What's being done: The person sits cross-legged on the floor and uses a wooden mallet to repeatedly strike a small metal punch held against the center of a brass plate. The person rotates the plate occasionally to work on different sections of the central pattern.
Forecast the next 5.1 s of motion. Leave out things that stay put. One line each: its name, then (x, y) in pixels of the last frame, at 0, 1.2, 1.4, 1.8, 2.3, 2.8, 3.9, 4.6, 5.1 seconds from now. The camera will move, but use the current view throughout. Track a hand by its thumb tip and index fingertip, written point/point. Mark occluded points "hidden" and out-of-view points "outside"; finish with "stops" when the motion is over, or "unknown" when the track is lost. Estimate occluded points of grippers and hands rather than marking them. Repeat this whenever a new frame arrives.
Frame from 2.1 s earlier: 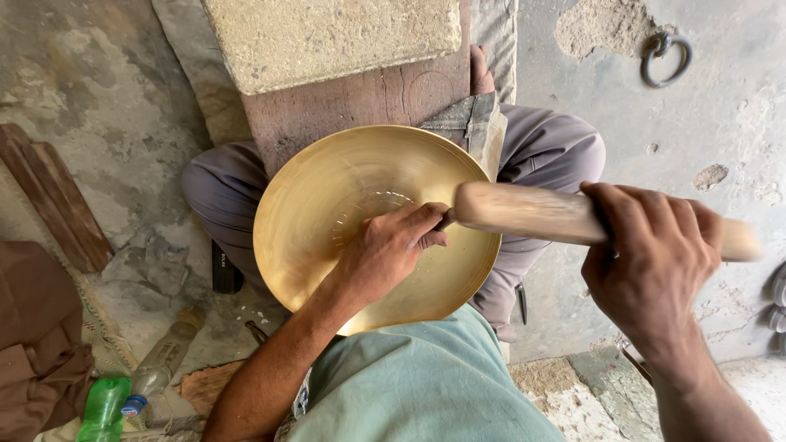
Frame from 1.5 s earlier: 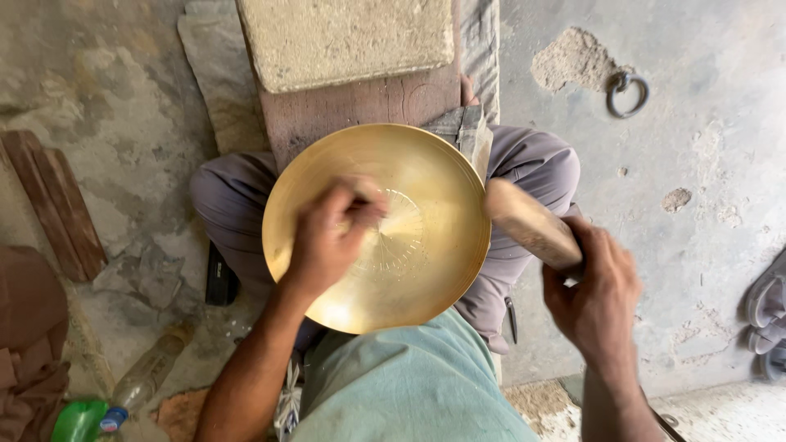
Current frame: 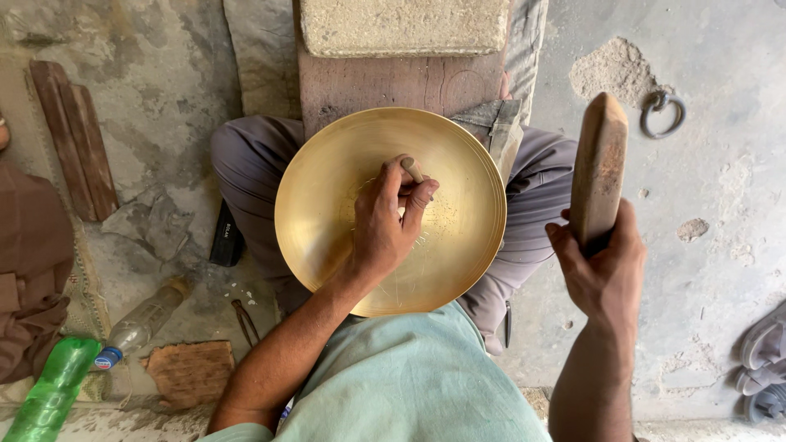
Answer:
wooden mallet stick: (597, 196) (611, 171) (601, 160) (615, 181) (601, 171) (600, 169) (613, 195) (610, 180) (617, 191)
small metal punch: (413, 174) (440, 179) (444, 180) (424, 173) (425, 184) (438, 186) (436, 181) (437, 187) (451, 189)
left hand: (432, 183)/(419, 171) (452, 193)/(437, 176) (453, 199)/(444, 177) (439, 183)/(429, 173) (442, 196)/(428, 181) (451, 197)/(437, 182) (448, 192)/(439, 176) (449, 202)/(435, 179) (459, 207)/(449, 184)
right hand: (553, 225)/(584, 206) (604, 157)/(618, 135) (608, 171)/(611, 144) (634, 177)/(636, 153) (616, 166)/(614, 142) (607, 149)/(606, 128) (612, 186)/(626, 161) (593, 169)/(604, 137) (612, 181)/(605, 153)

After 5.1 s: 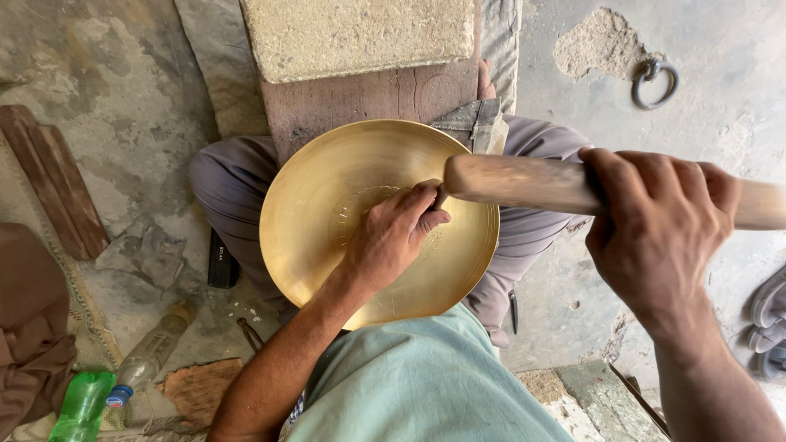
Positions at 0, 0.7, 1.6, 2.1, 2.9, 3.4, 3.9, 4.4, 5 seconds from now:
wooden mallet stick: (612, 190) (605, 203) (609, 195) (604, 209) (554, 214) (556, 219) (556, 215) (556, 168) (554, 146)
small metal punch: (438, 199) (418, 198) (438, 207) (445, 212) (258, 169) (270, 284) (364, 176) (366, 185) (373, 199)
left hand: (448, 217)/(436, 193) (435, 212)/(422, 199) (447, 224)/(438, 196) (450, 227)/(452, 203) (271, 185)/(251, 168) (288, 287)/(275, 290) (386, 178)/(370, 171) (390, 180)/(374, 177) (398, 189)/(383, 187)
right hand: (606, 179)/(595, 150) (601, 204)/(622, 173) (595, 185)/(587, 159) (596, 198)/(596, 175) (521, 196)/(560, 190) (524, 203)/(562, 200) (522, 204)/(559, 196) (560, 188)/(574, 137) (472, 140)/(461, 99)

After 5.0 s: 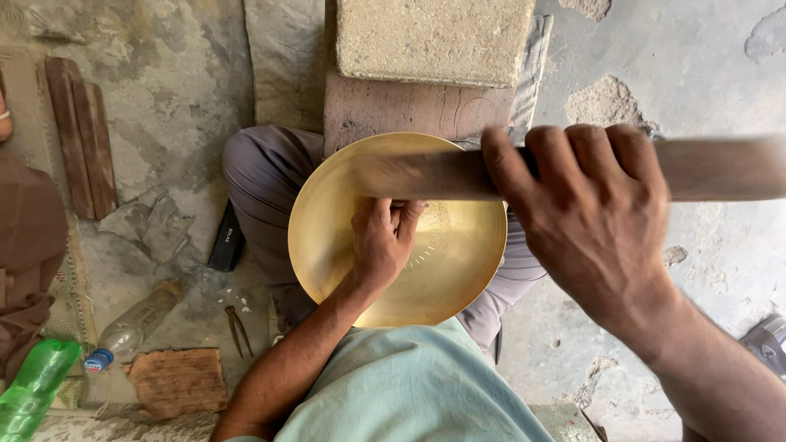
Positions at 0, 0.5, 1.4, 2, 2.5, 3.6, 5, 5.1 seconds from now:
wooden mallet stick: (577, 172) (539, 158) (581, 189) (542, 175) (593, 184) (598, 205) (611, 198) (611, 221)
small metal punch: (398, 204) (415, 184) (410, 196) hidden hidden (424, 199) (453, 201) (452, 204)
left hand: (422, 198)/(408, 194) (435, 196)/(419, 193) (433, 197)/(418, 192) (436, 206)/(421, 202) (449, 200)/(431, 195) (447, 205)/(432, 200) (461, 218)/(450, 200) (464, 215)/(451, 198)
right hand: (508, 158)/(505, 122) (557, 164)/(537, 134) (592, 178)/(593, 145) (572, 159)/(562, 126) (589, 172)/(588, 140) (607, 195)/(613, 162) (601, 198)/(610, 168) (605, 206)/(611, 182)

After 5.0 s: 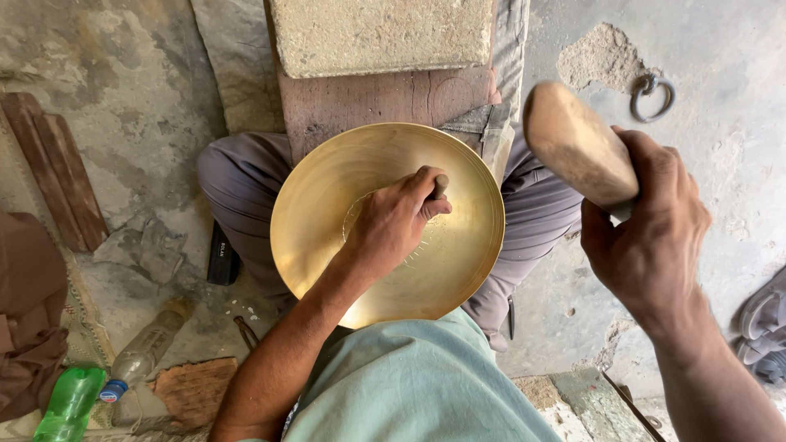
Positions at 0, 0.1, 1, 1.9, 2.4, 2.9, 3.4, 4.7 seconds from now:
wooden mallet stick: (608, 167) (610, 193) (590, 179) (605, 160) (610, 193) (578, 179) (598, 180) (599, 199)
small metal punch: (438, 188) (437, 192) (408, 215) (439, 192) (422, 205) (415, 202) (431, 201) (246, 202)
left hand: (449, 206)/(435, 187) (451, 202)/(435, 186) (433, 208)/(419, 195) (450, 211)/(439, 187) (439, 212)/(426, 202) (436, 213)/(420, 204) (447, 217)/(432, 200) (277, 201)/(264, 197)
right hand: (597, 167)/(603, 134) (602, 175)/(605, 150) (574, 149)/(558, 135) (590, 172)/(603, 131) (605, 190)/(628, 160) (578, 180)/(596, 143) (589, 164)/(582, 141) (551, 215)/(581, 202)

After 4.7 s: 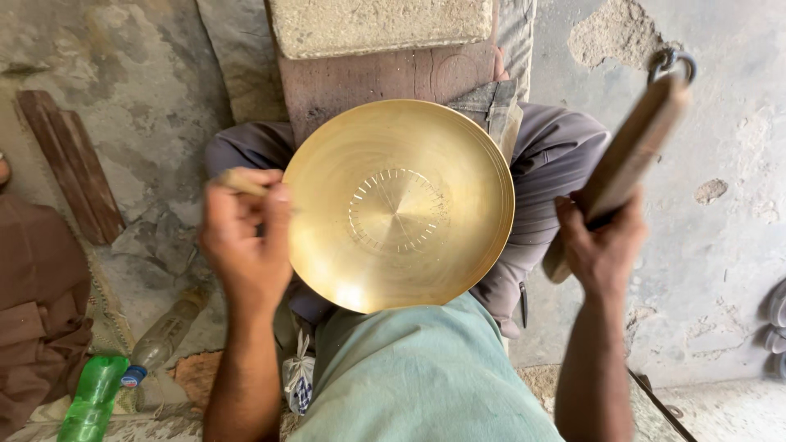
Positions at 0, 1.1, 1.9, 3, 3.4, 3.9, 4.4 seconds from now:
wooden mallet stick: (614, 178) (566, 202) (617, 143) (514, 110) (599, 129) (605, 138) (592, 153)
small metal punch: (249, 188) (300, 257) (400, 159) (407, 171) (418, 175) (429, 169) (404, 198)
left hand: (280, 186)/(268, 182) (331, 265)/(312, 254) (423, 162)/(405, 162) (431, 179)/(416, 178) (439, 176)/(424, 162) (448, 176)/(430, 163) (430, 181)/(403, 166)
right hand: (564, 197)/(596, 183) (538, 197)/(565, 193) (574, 174)/(618, 144) (543, 95)/(523, 60) (581, 111)/(570, 89) (602, 124)/(592, 97) (578, 135)/(577, 107)

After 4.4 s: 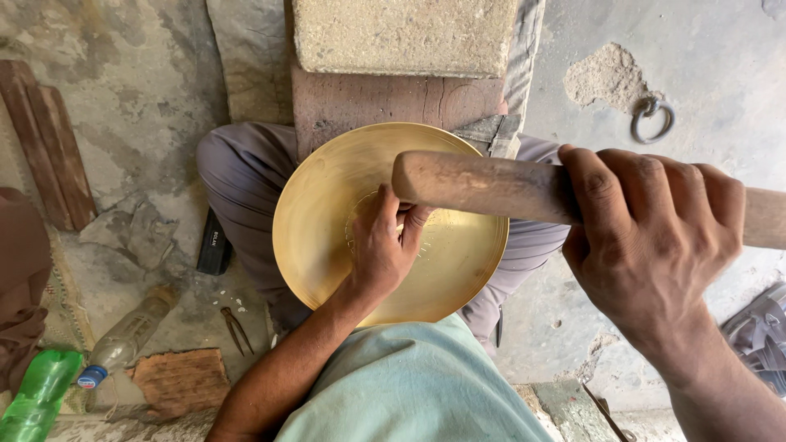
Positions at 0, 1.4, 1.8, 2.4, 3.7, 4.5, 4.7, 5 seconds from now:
wooden mallet stick: (589, 198) (599, 191) (605, 173) (619, 198) (618, 171) (603, 197) (599, 213) (629, 222)
small metal punch: (402, 216) (416, 191) (421, 195) (443, 198) (442, 200) (454, 208) (456, 211) (306, 164)
left hand: (429, 202)/(403, 185) (440, 201)/(425, 191) (443, 207)/(427, 201) (459, 211)/(435, 202) (457, 217)/(443, 197) (459, 226)/(457, 203) (460, 228)/(456, 208) (336, 173)/(323, 173)
right hand: (578, 179)/(580, 154) (610, 185)/(616, 154) (586, 183)/(611, 138) (606, 186)/(600, 154) (598, 185)/(609, 155) (604, 206)/(625, 177) (606, 213)/(615, 188) (570, 236)/(611, 218)

